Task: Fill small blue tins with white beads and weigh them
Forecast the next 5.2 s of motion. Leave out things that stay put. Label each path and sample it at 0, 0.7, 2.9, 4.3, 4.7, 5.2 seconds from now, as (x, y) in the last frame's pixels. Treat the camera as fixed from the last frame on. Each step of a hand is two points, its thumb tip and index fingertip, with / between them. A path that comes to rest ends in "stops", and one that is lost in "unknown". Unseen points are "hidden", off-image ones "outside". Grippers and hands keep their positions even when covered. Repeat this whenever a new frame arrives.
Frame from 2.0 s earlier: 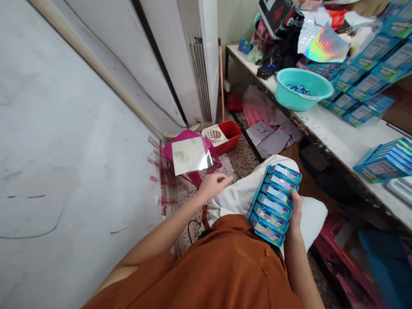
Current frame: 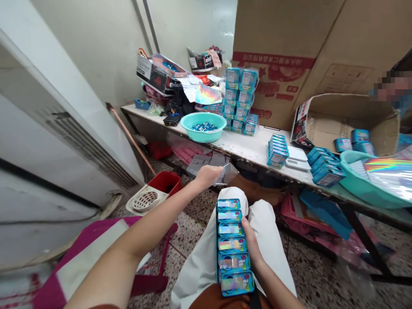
row of blue candy boxes: (232, 245) (238, 235) (241, 242) (228, 236) (232, 235) (233, 232)
clear plastic bag: (225, 173) (245, 175) (233, 181) (232, 195) (229, 194) (232, 191)
left hand: (219, 173)/(219, 175) (236, 175)/(232, 177) (225, 195)/(221, 187) (218, 206)/(219, 202) (215, 210)/(213, 206) (221, 194)/(221, 193)
right hand: (244, 219)/(236, 215) (242, 178)/(242, 168) (245, 198)/(241, 191) (242, 212)/(239, 201) (242, 212)/(239, 207) (241, 198)/(239, 199)

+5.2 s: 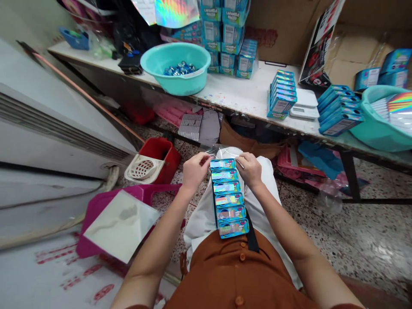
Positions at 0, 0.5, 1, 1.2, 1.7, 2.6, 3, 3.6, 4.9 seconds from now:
clear plastic bag: (223, 156) (221, 149) (219, 143) (219, 142) (218, 139) (212, 135) (215, 138) (218, 144) (224, 187)
left hand: (212, 159)/(212, 158) (214, 160)/(215, 160) (212, 167)/(214, 164) (210, 170)/(213, 165) (210, 163)/(214, 162) (213, 184)/(214, 180) (210, 177)/(209, 174) (209, 179)/(209, 185) (210, 226)/(207, 234)
right hand: (236, 160)/(234, 161) (237, 158)/(232, 158) (242, 166)/(237, 160) (242, 169)/(236, 163) (240, 163)/(233, 160) (242, 177)/(238, 172) (237, 171)/(234, 169) (235, 173)/(237, 180) (247, 221)/(254, 230)

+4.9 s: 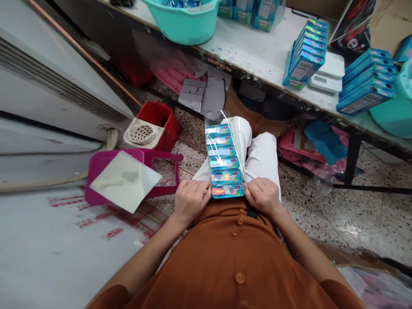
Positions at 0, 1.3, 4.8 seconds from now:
row of blue candy boxes: (224, 161) (220, 160) outside
clear plastic bag: (225, 153) (219, 151) outside
left hand: (209, 187)/(205, 194) (211, 185)/(215, 185) (247, 55)/(248, 51)
right hand: (245, 186)/(251, 194) (246, 179)/(237, 172) outside

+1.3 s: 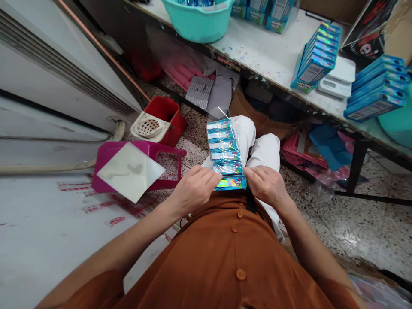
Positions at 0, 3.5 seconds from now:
row of blue candy boxes: (225, 154) outside
clear plastic bag: (225, 146) outside
left hand: (213, 180)/(217, 180) (258, 56)/(259, 51)
right hand: (248, 176)/(239, 169) outside

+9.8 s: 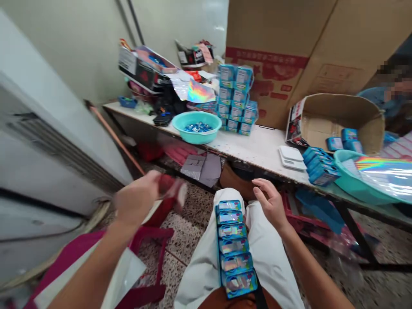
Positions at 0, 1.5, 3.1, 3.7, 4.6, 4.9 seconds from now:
clear plastic bag: hidden (224, 161) (231, 184) (232, 190) (232, 185) (231, 192)

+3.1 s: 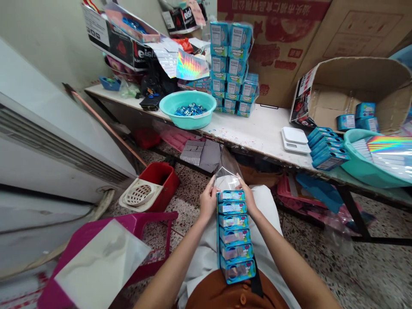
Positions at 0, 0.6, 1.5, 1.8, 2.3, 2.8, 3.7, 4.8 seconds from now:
clear plastic bag: (228, 172) (229, 179) (228, 174) (228, 180) (228, 180) (227, 179) (227, 176) (228, 168)
left hand: (216, 187)/(214, 177) (221, 185)/(216, 176) (219, 198)/(215, 186) (214, 201)/(218, 194) (214, 193)/(213, 190) (214, 188)/(215, 186) (213, 190)/(214, 188) (217, 198)/(219, 196)

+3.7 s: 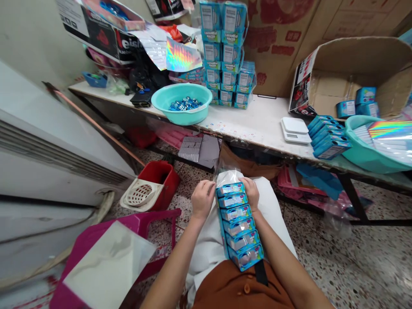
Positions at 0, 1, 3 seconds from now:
left hand: (215, 186)/(215, 184) (220, 195)/(221, 192) (216, 187)/(219, 191)
right hand: (241, 186)/(238, 180) (249, 192)/(245, 188) (248, 190)/(241, 191)

